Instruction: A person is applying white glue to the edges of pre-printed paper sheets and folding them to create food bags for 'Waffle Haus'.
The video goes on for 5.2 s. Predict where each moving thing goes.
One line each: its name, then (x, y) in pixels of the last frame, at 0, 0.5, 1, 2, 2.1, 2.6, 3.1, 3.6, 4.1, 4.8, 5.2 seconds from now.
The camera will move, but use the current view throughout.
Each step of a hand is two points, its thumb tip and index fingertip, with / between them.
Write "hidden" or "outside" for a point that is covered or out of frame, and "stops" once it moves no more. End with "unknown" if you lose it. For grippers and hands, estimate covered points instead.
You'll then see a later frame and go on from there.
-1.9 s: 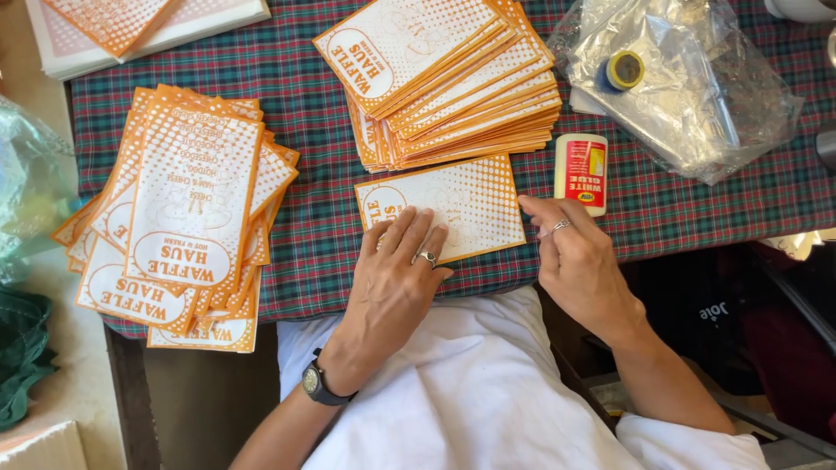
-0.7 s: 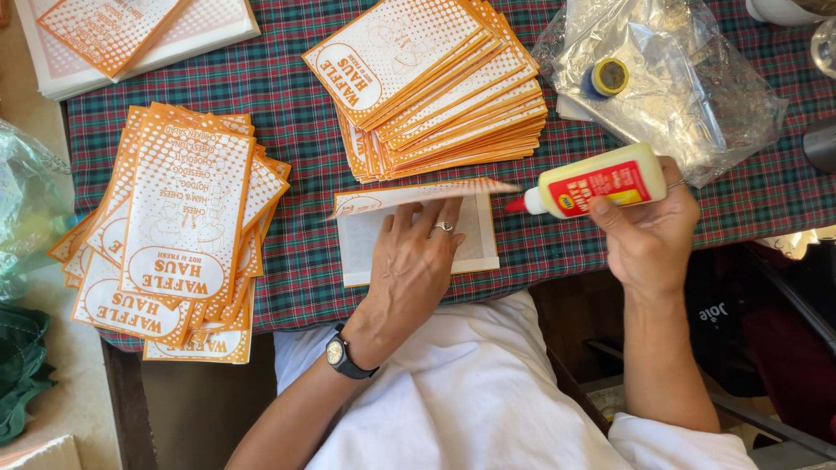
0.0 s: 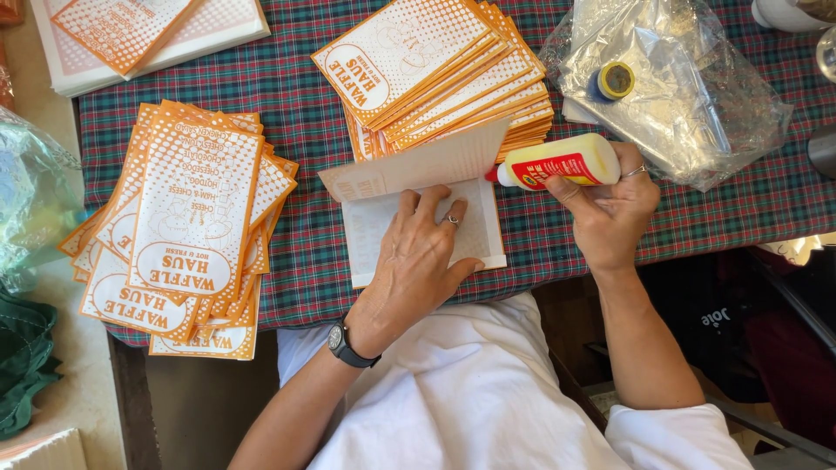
white glue bottle with red label: (556, 164) (558, 194) (575, 230) (572, 253) (561, 255) (431, 280) (512, 213) (565, 176) stops
orange and white folded Waffle Haus sheet: (418, 209) (412, 193) (410, 191) (414, 191) (413, 190) (408, 195) (403, 196) (416, 192) (421, 230) stops
left hand: (478, 265)/(462, 206) (470, 252)/(461, 208) (473, 252)/(460, 208) (460, 256)/(461, 208) (449, 238)/(462, 207) (423, 190)/(453, 212) (428, 206)/(441, 220) (466, 242)/(457, 222) (459, 263)/(464, 244) (392, 280)/(402, 270) (387, 273)/(397, 265)
right hand: (553, 175)/(585, 155) (555, 208)/(583, 182) (569, 245)/(596, 215) (567, 266)/(601, 242) (558, 267)/(590, 241) (440, 289)/(454, 260) (530, 224)/(578, 162) (519, 184)/(511, 152) (523, 187)/(504, 171) (492, 259)/(484, 263) (492, 262)/(485, 264)

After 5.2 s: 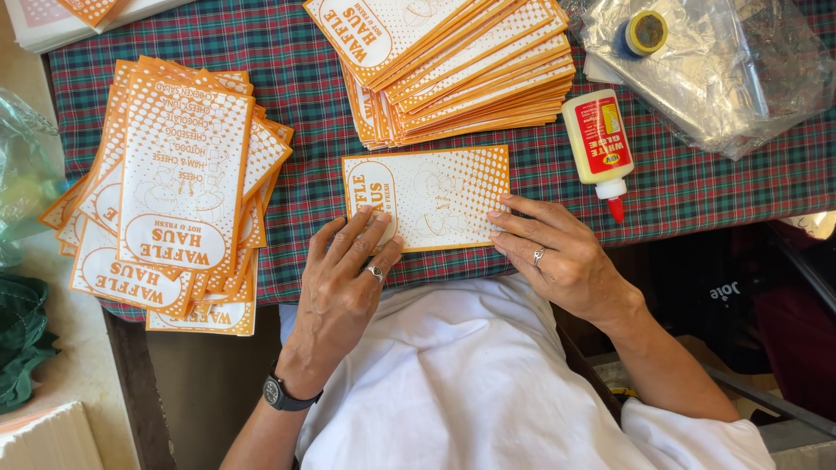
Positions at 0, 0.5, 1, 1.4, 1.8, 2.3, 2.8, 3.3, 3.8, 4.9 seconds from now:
white glue bottle with red label: (598, 141) (598, 141) (598, 141) (598, 141) (598, 141) (598, 141) (598, 141) (591, 131) (654, 135) (565, 165)
orange and white folded Waffle Haus sheet: (427, 200) (429, 200) (425, 199) (427, 198) (422, 205) (243, 191) (141, 189) stops
orange and white folded Waffle Haus sheet: (393, 17) (393, 17) (393, 17) (393, 17) (393, 17) (427, 69) (423, 192) (422, 196) (422, 198) (403, 198)
orange and white folded Waffle Haus sheet: hidden hidden hidden hidden hidden (387, 20) (489, 151) stops
orange and white folded Waffle Haus sheet: hidden hidden hidden hidden hidden outside (417, 21) stops
left hand: (388, 250)/(398, 241) (397, 253)/(403, 244) (451, 212)/(425, 226) (386, 187)/(382, 149) (463, 246)/(415, 170) (205, 216)/(170, 173) (428, 248)/(418, 201) (415, 209)/(416, 210) (450, 219)/(470, 226) (461, 206)/(455, 166)
right hand: (501, 239)/(493, 241) (497, 239)/(491, 234) (499, 240)/(488, 157) (502, 239)/(488, 158) (503, 99)/(489, 63) (498, 81)/(467, 71) (535, 197)/(510, 161) (590, 148)/(645, 93) (640, 154)/(672, 121) (556, 186)/(587, 158)

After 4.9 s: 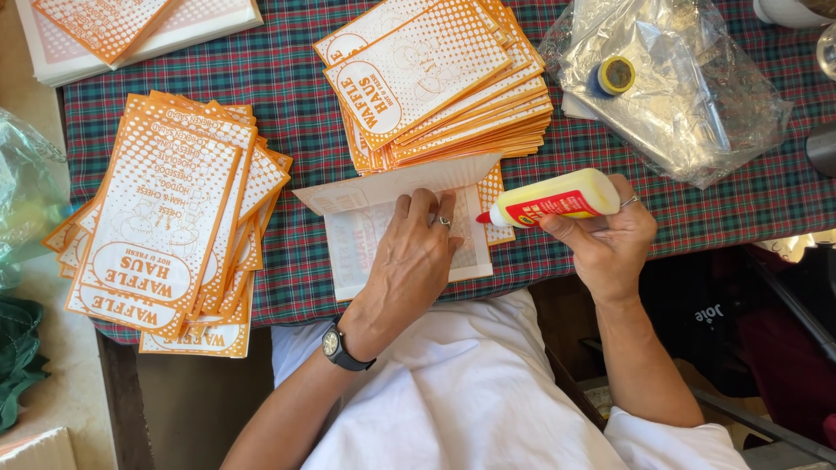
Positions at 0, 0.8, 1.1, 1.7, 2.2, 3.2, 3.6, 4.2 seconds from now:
white glue bottle with red label: (555, 201) (552, 209) (541, 163) (568, 236) (491, 262) (610, 178) (599, 172) (599, 172)
left hand: (460, 236)/(454, 200) (466, 250)/(452, 197) (477, 254)/(454, 196) (471, 259)/(452, 201) (435, 222)/(415, 237) (439, 315)/(441, 300) (380, 301)/(392, 291) (371, 285)/(376, 269)
right hand: (547, 218)/(574, 193) (543, 221)/(568, 196) (537, 177)/(562, 156) (557, 251)/(583, 231) (485, 283)/(502, 253) (600, 168)/(623, 148) (499, 245)/(497, 250) (471, 269)/(466, 261)

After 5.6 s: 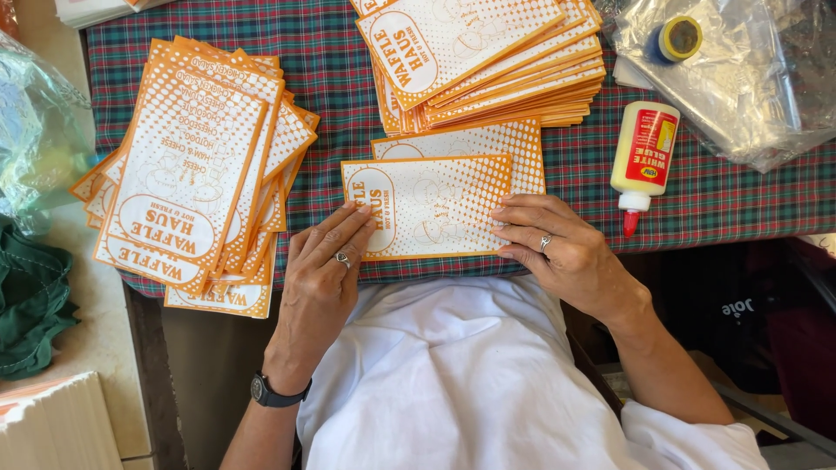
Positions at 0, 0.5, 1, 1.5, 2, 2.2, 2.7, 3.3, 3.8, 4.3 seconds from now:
orange and white folded Waffle Haus sheet: (427, 209) (426, 208) (427, 208) (431, 212) (466, 281) (468, 279) (467, 269) (455, 199) (446, 191) (442, 196)
left hand: (358, 243)/(378, 219) (353, 240)/(376, 215) (357, 240)/(377, 217) (404, 273)/(388, 232) (379, 279)/(373, 262) (377, 282)/(376, 266) (375, 276)/(379, 260) (373, 240)/(368, 231) (488, 264)/(501, 246) (475, 205)/(487, 177)
right hand: (498, 244)/(493, 231) (499, 252)/(493, 237) (504, 261)/(491, 238) (504, 261)/(497, 253) (546, 265)/(558, 240) (548, 264)/(562, 239) (544, 251)/(556, 232) (553, 237)/(557, 234) (536, 231)/(517, 210) (501, 215)/(504, 166)

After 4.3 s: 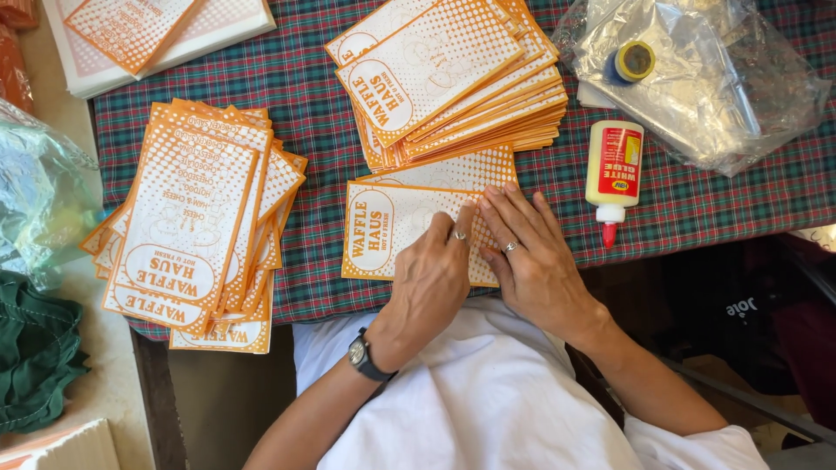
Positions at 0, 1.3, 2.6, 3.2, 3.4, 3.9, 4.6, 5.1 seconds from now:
white glue bottle with red label: (614, 167) (616, 169) (593, 192) (565, 154) (573, 166) (604, 233) (590, 232) (439, 277)
orange and white folded Waffle Haus sheet: (423, 232) (70, 171) (161, 213) stops
orange and white folded Waffle Haus sheet: (447, 172) (447, 172) (442, 210) (429, 216) (425, 206) (437, 225) (434, 220) (428, 219)
left hand: (455, 238)/(466, 211) (93, 229)/(92, 205) (482, 259)/(495, 260) (473, 240)/(477, 197) (474, 241)/(475, 192) (488, 271)/(456, 242) (466, 255)/(465, 194) (441, 195)/(463, 192)
right hand: (480, 246)/(478, 201) (600, 177)/(638, 133) (577, 211)/(614, 184) (558, 166)/(591, 147) (562, 181)/(595, 159) (591, 250)/(623, 220) (577, 248)/(615, 227) (441, 291)/(462, 260)

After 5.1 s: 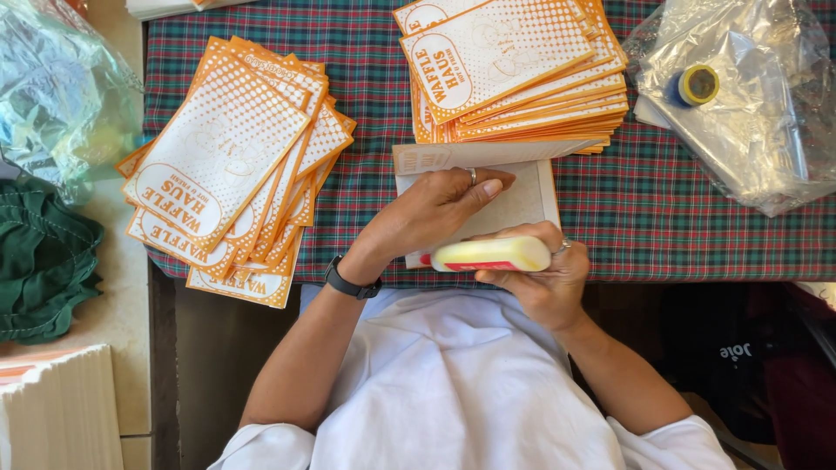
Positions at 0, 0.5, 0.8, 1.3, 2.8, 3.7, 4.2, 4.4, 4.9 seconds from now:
white glue bottle with red label: (490, 255) (652, 188) (647, 183) stops
orange and white folded Waffle Haus sheet: (481, 198) (457, 200) (463, 199) (468, 198) (450, 198) (441, 248) (204, 121) (223, 136) (223, 136)
orange and white folded Waffle Haus sheet: (496, 51) (496, 51) (496, 51) (496, 51) (496, 51) (495, 47) (476, 194) stops
left hand: (499, 177)/(515, 180) (489, 246)/(506, 224) (458, 275)/(452, 274) (402, 232)/(425, 224) (435, 176)/(442, 154) (438, 278)/(465, 236) (289, 172)/(217, 129) (434, 221)/(423, 207) (451, 202)/(453, 204)
right hand: (476, 273)/(503, 246) (654, 193)/(676, 174) (657, 186)/(658, 190) (525, 256)/(516, 262) (521, 259)/(528, 185) (560, 80)/(527, 57) (548, 223)/(543, 195) (579, 224)/(562, 191) (580, 231)/(568, 230)

